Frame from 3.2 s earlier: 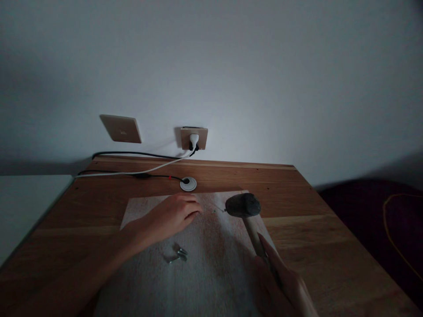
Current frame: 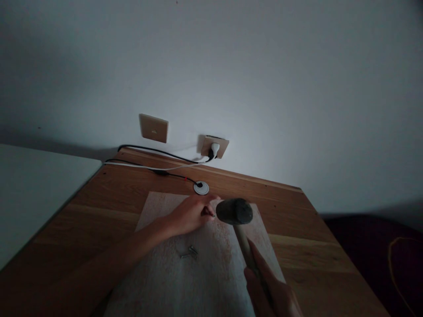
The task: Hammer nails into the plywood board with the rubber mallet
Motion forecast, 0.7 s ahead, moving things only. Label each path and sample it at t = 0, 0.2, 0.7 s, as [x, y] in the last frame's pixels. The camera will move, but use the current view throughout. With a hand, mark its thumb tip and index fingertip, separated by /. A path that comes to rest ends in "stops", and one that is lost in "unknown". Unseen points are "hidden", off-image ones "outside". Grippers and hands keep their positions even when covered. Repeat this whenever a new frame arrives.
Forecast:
rubber mallet with black head: [241, 234] [234, 234] [232, 236]
right hand: [251, 267]/[243, 240] [244, 263]/[237, 239] [242, 266]/[234, 242]

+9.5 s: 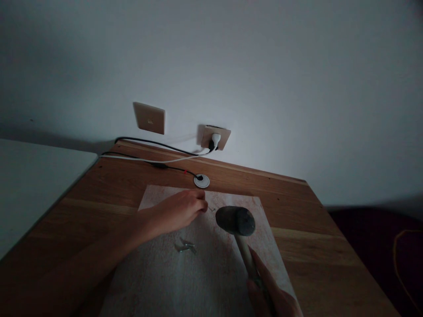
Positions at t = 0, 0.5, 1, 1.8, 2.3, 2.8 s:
thin metal nail: [212, 210] [212, 210] [207, 209] [200, 208] stops
left hand: [199, 208]/[202, 218] [197, 211]/[208, 204] [193, 211]/[211, 201] stops

